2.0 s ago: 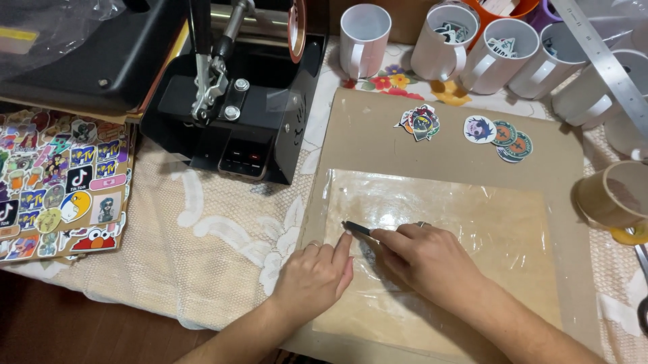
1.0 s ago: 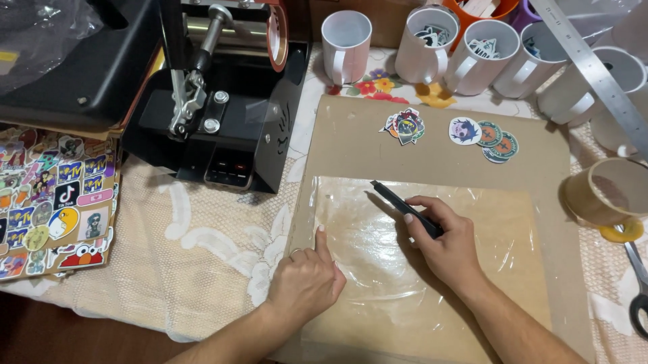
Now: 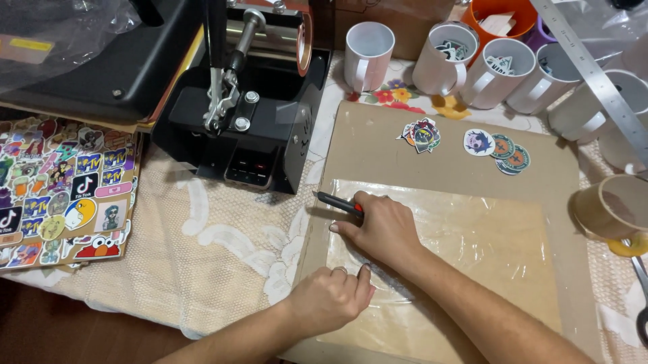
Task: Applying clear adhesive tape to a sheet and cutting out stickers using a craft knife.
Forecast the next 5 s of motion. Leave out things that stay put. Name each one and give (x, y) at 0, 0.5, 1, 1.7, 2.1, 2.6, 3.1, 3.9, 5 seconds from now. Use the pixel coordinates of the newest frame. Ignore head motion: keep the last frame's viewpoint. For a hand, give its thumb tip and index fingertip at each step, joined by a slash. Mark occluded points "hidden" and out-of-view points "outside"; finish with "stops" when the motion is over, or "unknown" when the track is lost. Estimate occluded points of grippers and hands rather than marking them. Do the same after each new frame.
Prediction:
black and red craft knife: (348, 207) (350, 206) (513, 202) (542, 228) (549, 221) (548, 223) (463, 321) (454, 317) (490, 268)
left hand: (372, 288)/(363, 270) (373, 289)/(365, 270) (379, 292)/(376, 238) (426, 310)/(446, 265) (414, 338)/(441, 296) (365, 334)/(382, 306) (367, 336)/(375, 301) (368, 334)/(373, 300) (397, 343)/(405, 303)
right hand: (337, 228)/(362, 220) (338, 225)/(364, 218) (480, 207)/(501, 217) (514, 229)/(525, 227) (524, 227)/(533, 233) (533, 226)/(540, 223) (489, 346)/(475, 321) (484, 343)/(463, 316) (481, 287)/(496, 266)

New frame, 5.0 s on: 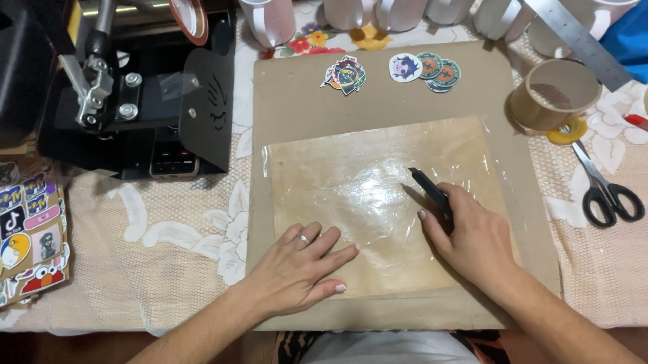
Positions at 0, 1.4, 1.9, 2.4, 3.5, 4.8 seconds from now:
black and red craft knife: (433, 194) (397, 192) (496, 177) (559, 161) hidden (573, 179)
long steel ruler: (560, 20) (560, 20) (560, 20) (560, 20) (560, 20) outside
left hand: (344, 289)/(352, 250) (357, 244)/(352, 246) (388, 301)/(406, 244) (494, 270)/(493, 205) (469, 316)/(490, 259) (452, 270)/(450, 212)
right hand: (427, 215)/(440, 190) (379, 229)/(396, 186) (495, 190)/(503, 164) (533, 183)/(536, 167) (536, 136)/(543, 123) (570, 21)/outside

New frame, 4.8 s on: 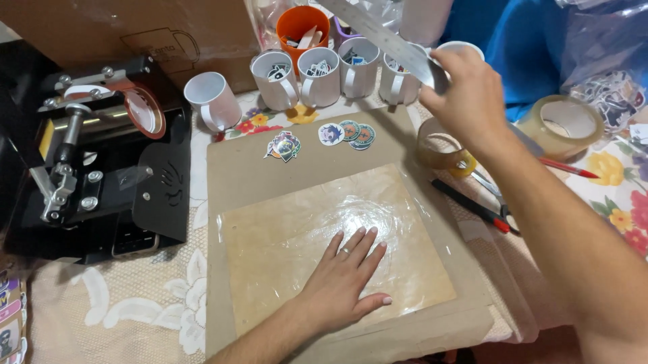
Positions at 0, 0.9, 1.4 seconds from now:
long steel ruler: (417, 64) (417, 258) hidden
left hand: (391, 298)/(384, 246) (367, 218)/(344, 169) (353, 181)/(329, 176)
right hand: (429, 91)/(432, 57) outside/(494, 355) unknown

